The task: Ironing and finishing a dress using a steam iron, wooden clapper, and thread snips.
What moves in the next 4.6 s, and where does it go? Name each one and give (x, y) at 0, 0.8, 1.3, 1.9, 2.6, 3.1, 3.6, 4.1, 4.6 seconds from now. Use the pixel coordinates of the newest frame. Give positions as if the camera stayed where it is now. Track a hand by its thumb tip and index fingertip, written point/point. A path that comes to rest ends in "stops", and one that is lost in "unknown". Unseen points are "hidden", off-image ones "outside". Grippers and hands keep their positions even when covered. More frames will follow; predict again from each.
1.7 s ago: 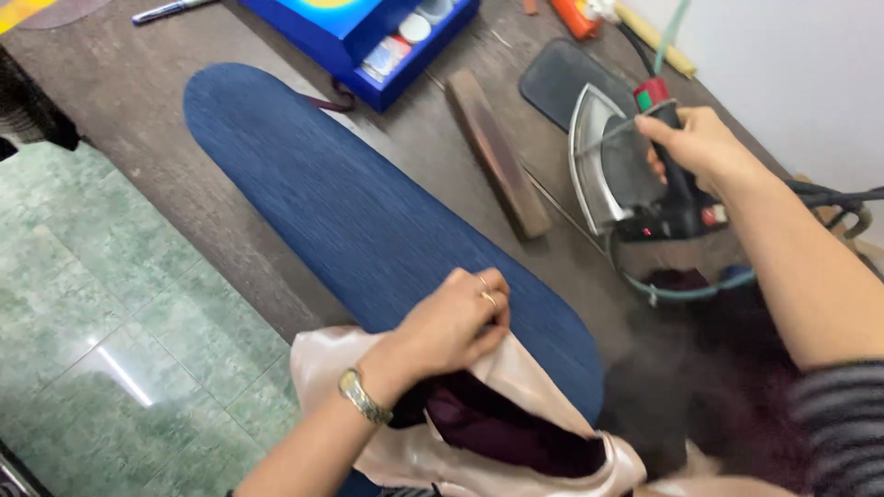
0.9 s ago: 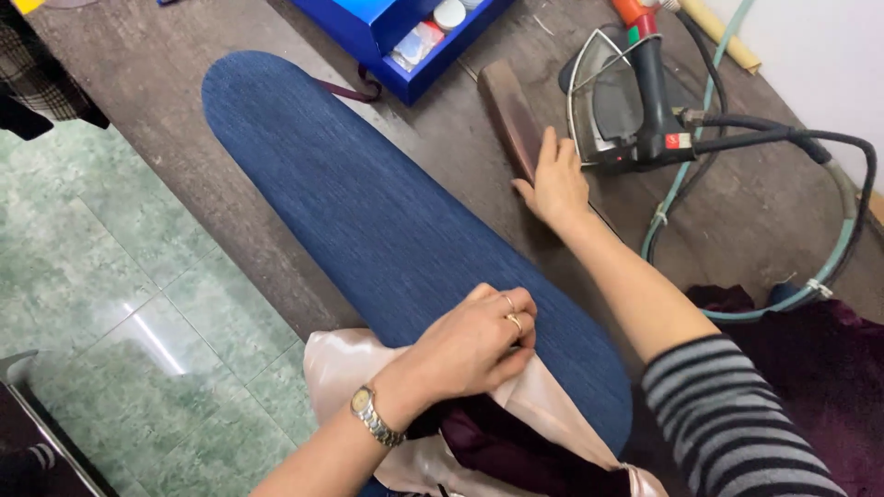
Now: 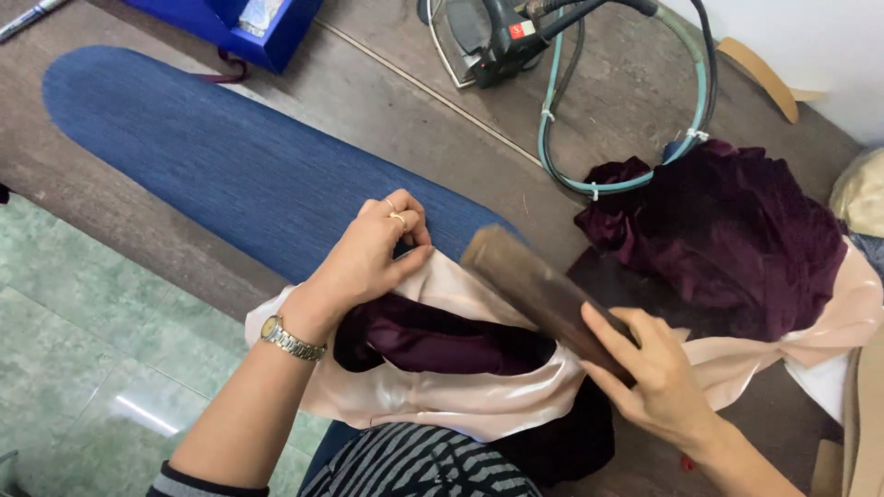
wooden clapper: (550, 304) (541, 307) (549, 211) (502, 183) (516, 198) stops
burgundy velvet dress with peach satin collar: (435, 352) (438, 352) (440, 353) (440, 356) (444, 370) (438, 386) (466, 347) (463, 351) (473, 354)
left hand: (430, 250)/(424, 252) (429, 250)/(424, 255) (426, 254)/(419, 253) (436, 258)/(428, 255) (392, 345)/(379, 315) (413, 347)/(415, 337) (404, 221)/(408, 233) (529, 375)/(529, 364) (538, 350)/(533, 375)
right hand: (586, 362)/(590, 310) (577, 350)/(564, 313) (565, 252)/(560, 211) (512, 222)/(510, 184) (520, 320)/(513, 311) (565, 381)/(562, 367) (588, 346)/(598, 343) (556, 377)/(573, 362) (676, 397)/(674, 389)

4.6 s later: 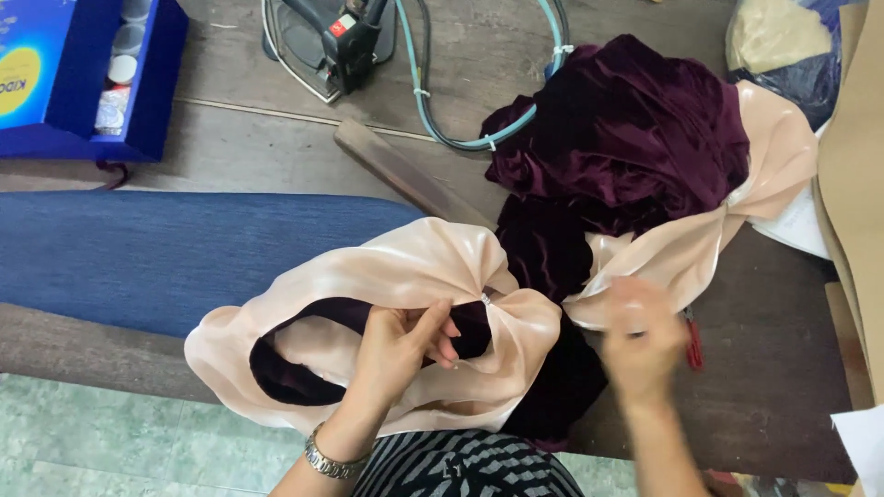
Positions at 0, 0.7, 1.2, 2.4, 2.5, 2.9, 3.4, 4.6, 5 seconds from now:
burgundy velvet dress with peach satin collar: (387, 334) (382, 332) (379, 333) (382, 331) (382, 331) (385, 333) (380, 333) (323, 366) (343, 358)
red thread snips: (692, 344) (700, 349) (550, 302) (495, 339) (495, 338) (498, 331) (521, 325) (315, 327) (342, 282)
left hand: (450, 304)/(457, 331) (451, 309)/(457, 333) (449, 309)/(457, 332) (456, 316)/(465, 337) (456, 317)/(463, 335) (459, 316)/(464, 340) (459, 315)/(466, 338) (241, 334)/(220, 325) (262, 317)/(265, 308)
right hand: (615, 295)/(609, 288) (698, 353)/(703, 343) (545, 314)/(544, 269) (480, 340)/(490, 315) (481, 340)/(488, 316) (484, 335)/(493, 311) (505, 324)/(515, 296) (281, 334)/(280, 320) (326, 285)/(318, 279)

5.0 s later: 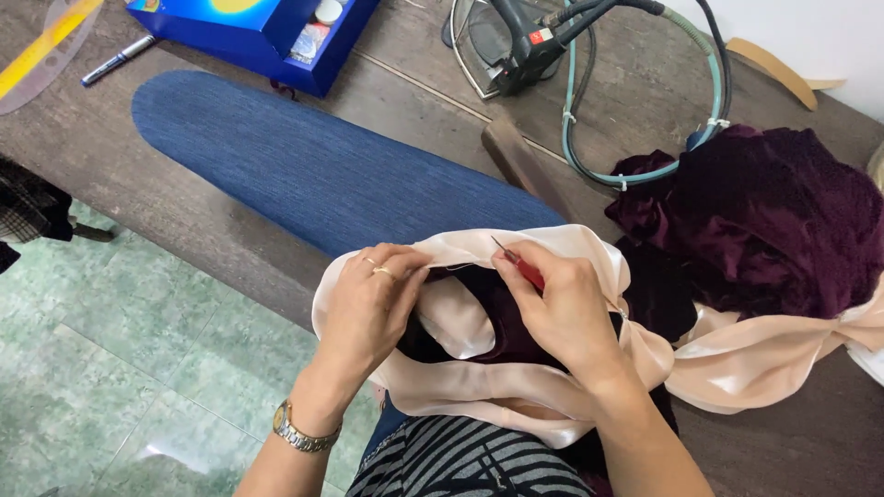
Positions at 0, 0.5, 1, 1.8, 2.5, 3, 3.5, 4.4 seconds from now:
burgundy velvet dress with peach satin collar: (490, 334) (495, 336) (507, 336) (528, 331) (524, 325) (533, 334) (554, 332) (541, 329)
red thread snips: (522, 266) (517, 306) (579, 317) (566, 386) outside outside (829, 463) (783, 463)
left hand: (427, 271)/(431, 264) (446, 282)/(456, 289) (467, 287)/(471, 285) (463, 291)/(468, 287) (430, 271)/(431, 271) (416, 273)/(430, 273) (515, 300)/(510, 283) (443, 286)/(447, 288)
right hand: (499, 263)/(491, 256) (486, 286)/(472, 271) (532, 295)/(528, 301) (538, 371)/(537, 380) unknown

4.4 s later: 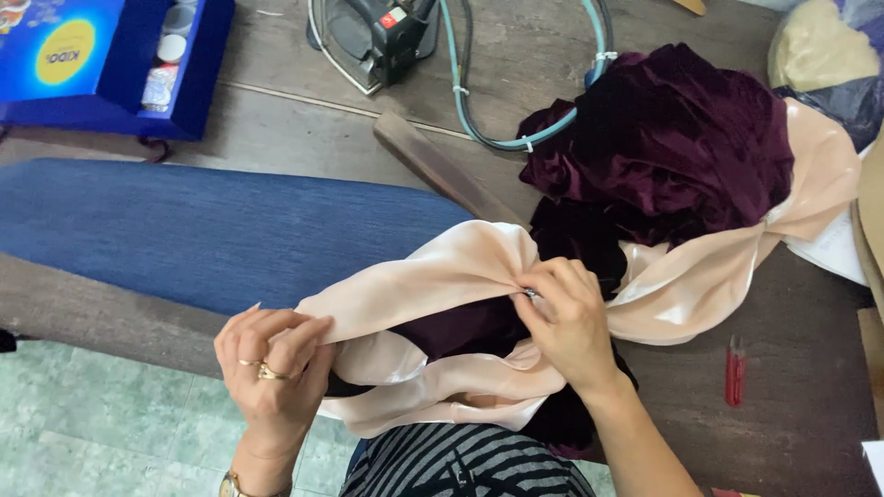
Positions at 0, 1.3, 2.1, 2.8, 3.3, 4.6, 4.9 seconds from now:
burgundy velvet dress with peach satin collar: (442, 331) (453, 338) (453, 339) (451, 341) (432, 350) (455, 347) (453, 342)
left hand: (323, 320)/(324, 322) (336, 351)/(312, 330) (334, 347)/(308, 324) (342, 350)/(317, 322) (233, 358)/(243, 334) (417, 337)/(418, 322) (421, 325)/(424, 318)
right hand: (515, 290)/(515, 282) (593, 295)/(585, 281) (812, 348)/(815, 349) (759, 434)/(781, 421) (623, 344)/(619, 356) (746, 327)/(724, 328) (570, 351)/(559, 339)

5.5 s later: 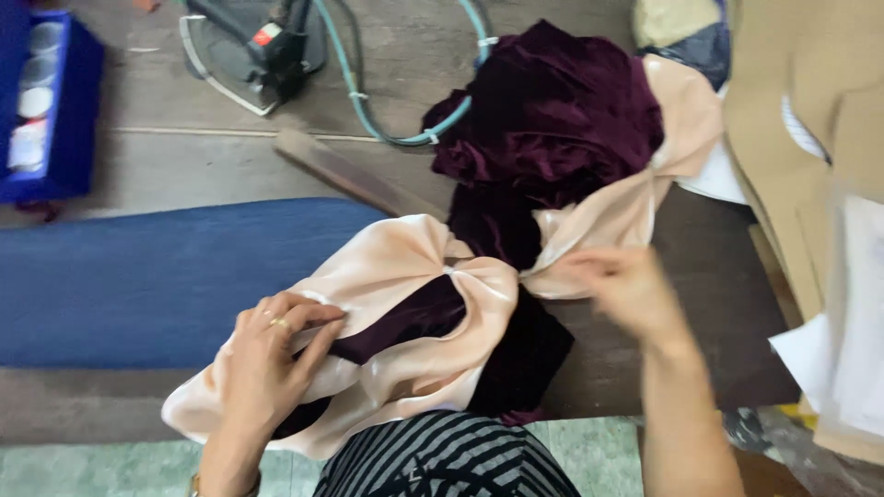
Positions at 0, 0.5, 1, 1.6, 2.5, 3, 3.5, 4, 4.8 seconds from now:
burgundy velvet dress with peach satin collar: (380, 331) (388, 331) (390, 329) (385, 334) (463, 354) (500, 369) (424, 445) (377, 391) (386, 383)
left hand: (338, 325)/(341, 319) (338, 328)/(340, 317) (340, 327)/(341, 315) (348, 322)/(349, 315) (471, 285)/(477, 261) (486, 289)/(496, 272) (378, 462)/(345, 429) (322, 341)/(291, 343) (316, 320)/(293, 332)
right hand: (567, 272)/(564, 267) (723, 317)/(727, 314) (688, 339)/(721, 336) (416, 393)/(414, 367) (578, 352)/(613, 381) (640, 351)/(697, 358) (533, 356)/(525, 336) (443, 276)/(443, 289) (472, 344)/(488, 324)

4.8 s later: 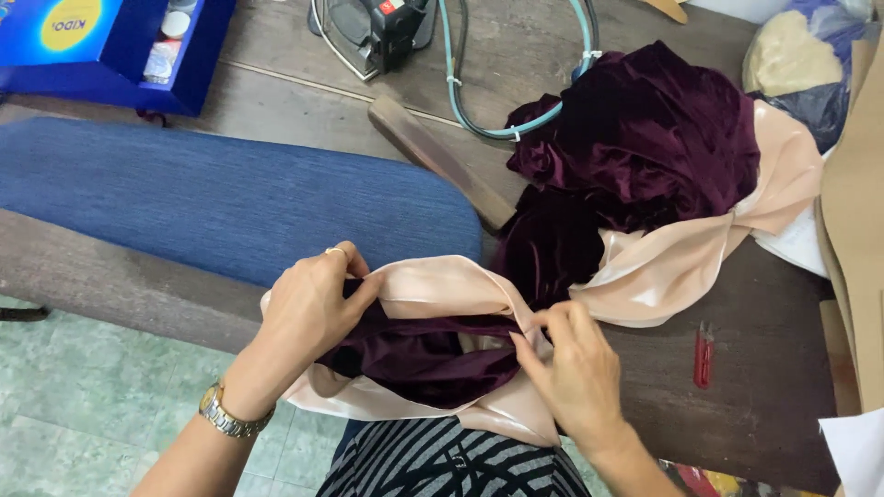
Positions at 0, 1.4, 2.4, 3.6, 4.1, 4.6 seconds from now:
burgundy velvet dress with peach satin collar: (428, 352) (412, 430) (404, 317) (394, 342) (401, 317) (390, 318)
left hand: (380, 276)/(356, 281) (309, 430)/(300, 400) (330, 254)/(336, 195) (354, 274)/(320, 286) (356, 245)/(346, 227) (365, 241)/(348, 225)
right hand: (516, 339)/(536, 324) (492, 355)/(491, 369) (500, 242)/(500, 255) (470, 283)/(474, 290) (490, 244)/(488, 226) (431, 296)/(412, 278)

